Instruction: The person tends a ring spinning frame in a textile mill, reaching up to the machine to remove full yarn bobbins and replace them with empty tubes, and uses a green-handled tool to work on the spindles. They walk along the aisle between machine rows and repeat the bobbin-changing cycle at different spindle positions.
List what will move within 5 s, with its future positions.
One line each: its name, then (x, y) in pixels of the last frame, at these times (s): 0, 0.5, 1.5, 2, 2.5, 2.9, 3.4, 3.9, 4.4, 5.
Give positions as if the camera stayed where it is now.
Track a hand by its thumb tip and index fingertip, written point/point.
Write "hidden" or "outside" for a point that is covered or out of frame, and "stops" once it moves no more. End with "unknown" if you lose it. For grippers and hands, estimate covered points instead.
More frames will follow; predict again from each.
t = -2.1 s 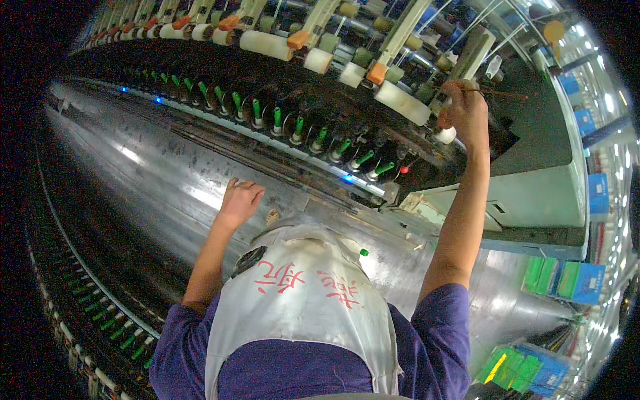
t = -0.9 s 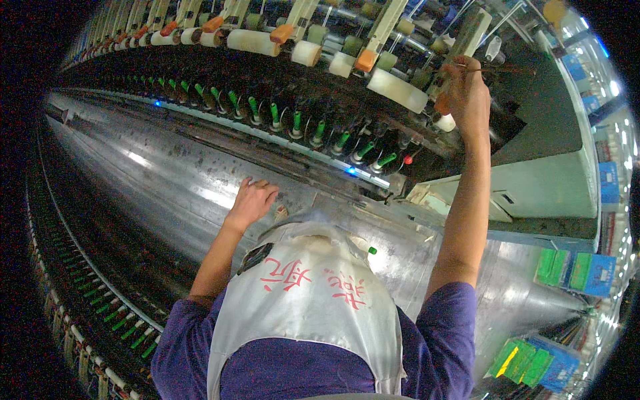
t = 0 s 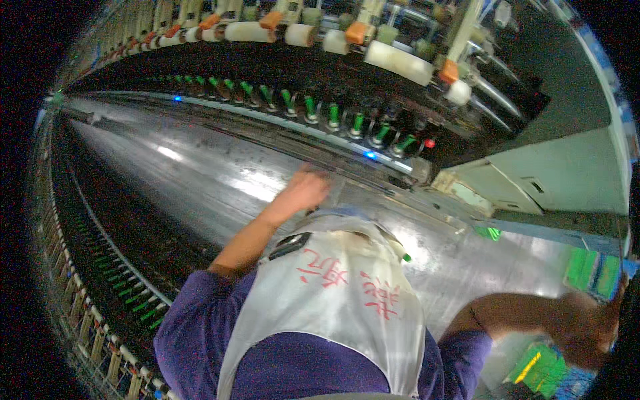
green bobbin with white yarn: (380, 136) (380, 136) (373, 181) (370, 200) (368, 209) (362, 202) (361, 206) (342, 209) (249, 174) (198, 183)
left hand: (327, 187)/(328, 184) (385, 154)/(377, 136) (385, 165)/(386, 162) (382, 132)/(394, 151) (395, 138)/(400, 158) (376, 133)/(378, 155) (383, 146)/(389, 162) (388, 171)/(390, 196) (269, 158)/(268, 163) (212, 178)/(198, 186)

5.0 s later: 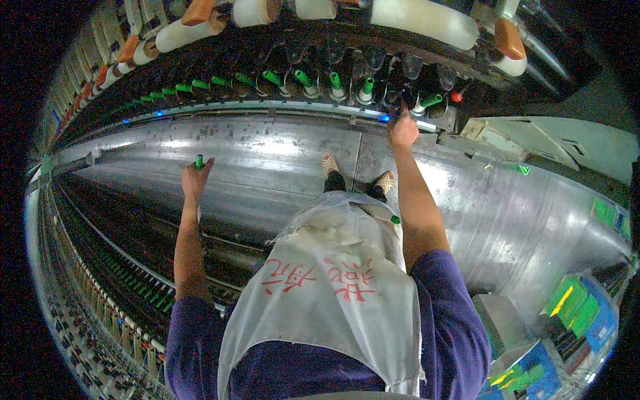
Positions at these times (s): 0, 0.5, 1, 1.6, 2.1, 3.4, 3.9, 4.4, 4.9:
green bobbin with white yarn: (199, 168) (201, 171) (193, 173) (233, 222) (271, 235) (310, 240) (319, 239) (303, 257) (315, 219)
left hand: (211, 159)/(200, 171) (213, 164)/(204, 173) (207, 165)/(199, 172) (263, 245)/(258, 229) (298, 266)/(292, 250) (341, 262)/(332, 249) (351, 260)/(343, 247) (349, 278)/(340, 264) (364, 225)/(353, 209)
right hand: (393, 117)/(401, 107) (398, 115)/(399, 112) (408, 124)/(403, 125) (403, 209)/(404, 214) (390, 230)/(386, 233) (373, 174)/(373, 172) (393, 178)/(396, 174) (399, 197)/(386, 179) (414, 146)/(410, 145)

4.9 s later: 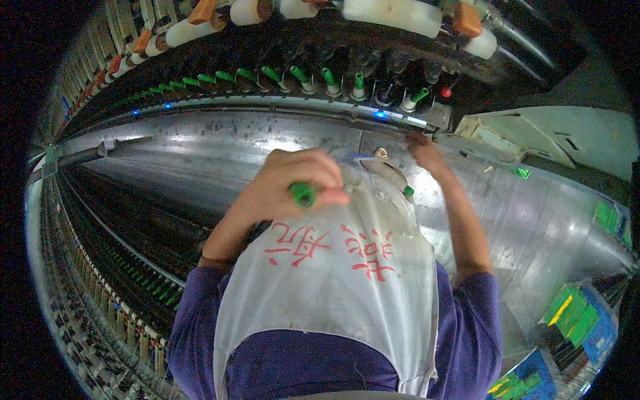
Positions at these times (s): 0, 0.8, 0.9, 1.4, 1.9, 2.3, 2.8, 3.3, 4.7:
green bobbin with white yarn: (302, 194) (321, 201) (317, 200) (280, 217) (276, 207) (270, 139) (322, 160) (227, 115) (236, 117)
small metal hook tool: (411, 138) (387, 96) (389, 93) (426, 160) (401, 170) (368, 183) (368, 183) (368, 183) hidden
left hand: (345, 202)/(336, 187) (348, 219)/(339, 208) (346, 218)/(337, 206) (310, 259)/(307, 243) (316, 236)/(305, 220) (308, 129)/(296, 126) (323, 178)/(315, 161) (238, 117)/(227, 112) (247, 119)/(238, 115)
right hand: (407, 143)/(404, 142) (376, 93)/(384, 103) (378, 86)/(385, 98) (409, 150)/(424, 160) (366, 183)/(379, 184) (371, 244)/(356, 216) (596, 254)/(592, 261) (394, 188)/(395, 186) (390, 123)/(393, 115)

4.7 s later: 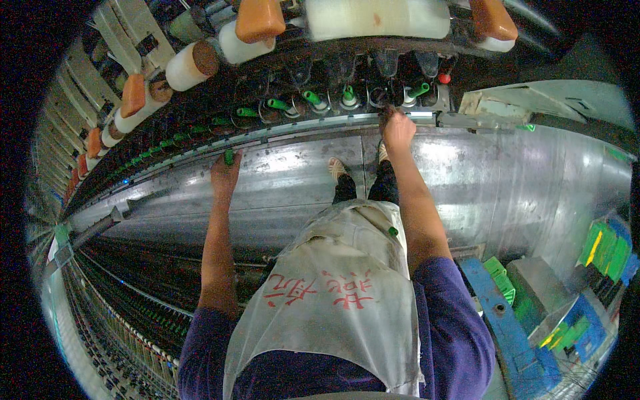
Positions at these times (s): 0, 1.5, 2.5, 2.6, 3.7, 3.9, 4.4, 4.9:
green bobbin with white yarn: (229, 158) (383, 85) (396, 99) stops
white clearer roller: (377, 19) (377, 19) (377, 19) (377, 19) (272, 165) (277, 170) (371, 32) outside
left hand: (241, 156)/(231, 154) (379, 80)/(374, 66) (380, 102)/(369, 81) (378, 104)/(368, 83) (287, 158)/(265, 127) (292, 163)/(271, 130) (363, 35)/(394, 4) outside
right hand: (388, 119)/(389, 108) (440, 164)/(436, 161) (459, 67)/(437, 60) (451, 72)/(434, 68) outside outside (518, 151)/(520, 145) (489, 132)/(488, 133)

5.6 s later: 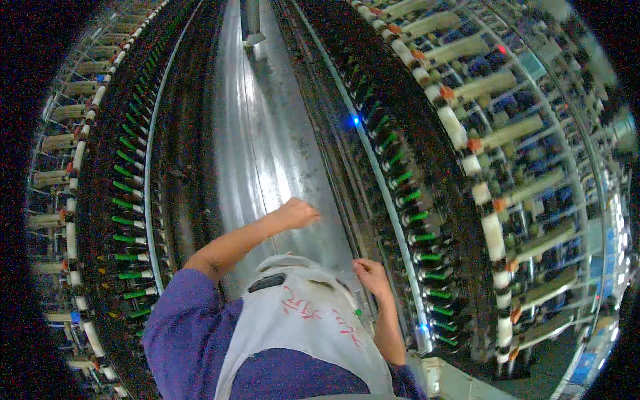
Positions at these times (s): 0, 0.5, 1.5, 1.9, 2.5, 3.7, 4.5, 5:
thin wooden stick: hidden hidden hidden hidden hidden (424, 56) (417, 67) (447, 55)
left hand: (318, 220)/(314, 217) (308, 159)/(307, 149) (342, 127)/(347, 129) (337, 131)/(340, 134) (328, 120)/(329, 123) (313, 113)/(313, 116) (312, 112)/(311, 116) (353, 125)/(361, 122)
right hand: (356, 265)/(355, 263) (346, 193)/(346, 195) (384, 154)/(382, 155) (440, 70)/(448, 71) (445, 66)/(456, 73) (416, 69)/(418, 55) (424, 61)/(427, 55) (443, 50)/(447, 51)

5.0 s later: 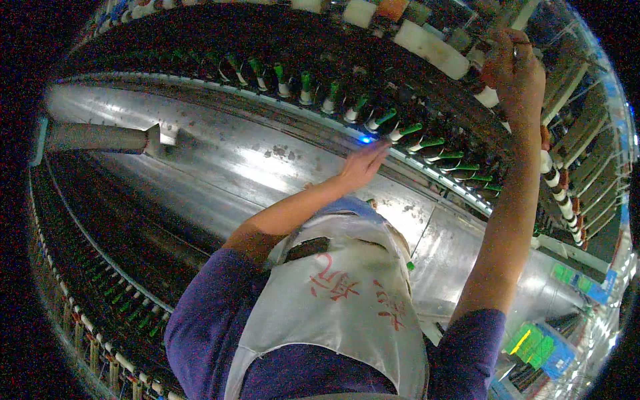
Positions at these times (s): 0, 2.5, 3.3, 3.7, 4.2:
green bobbin with white yarn: (381, 120) (285, 155) (366, 200) (394, 171) (406, 267)
left hand: (380, 157)/(383, 144) (253, 75)/(287, 94) (384, 141)/(386, 138) (350, 121)/(358, 130) (449, 243)/(437, 256)
right hand: (503, 38)/(502, 32) (457, 177)/(460, 159) (390, 210)/(389, 205) (379, 232)/(381, 225) (482, 205)/(478, 194)

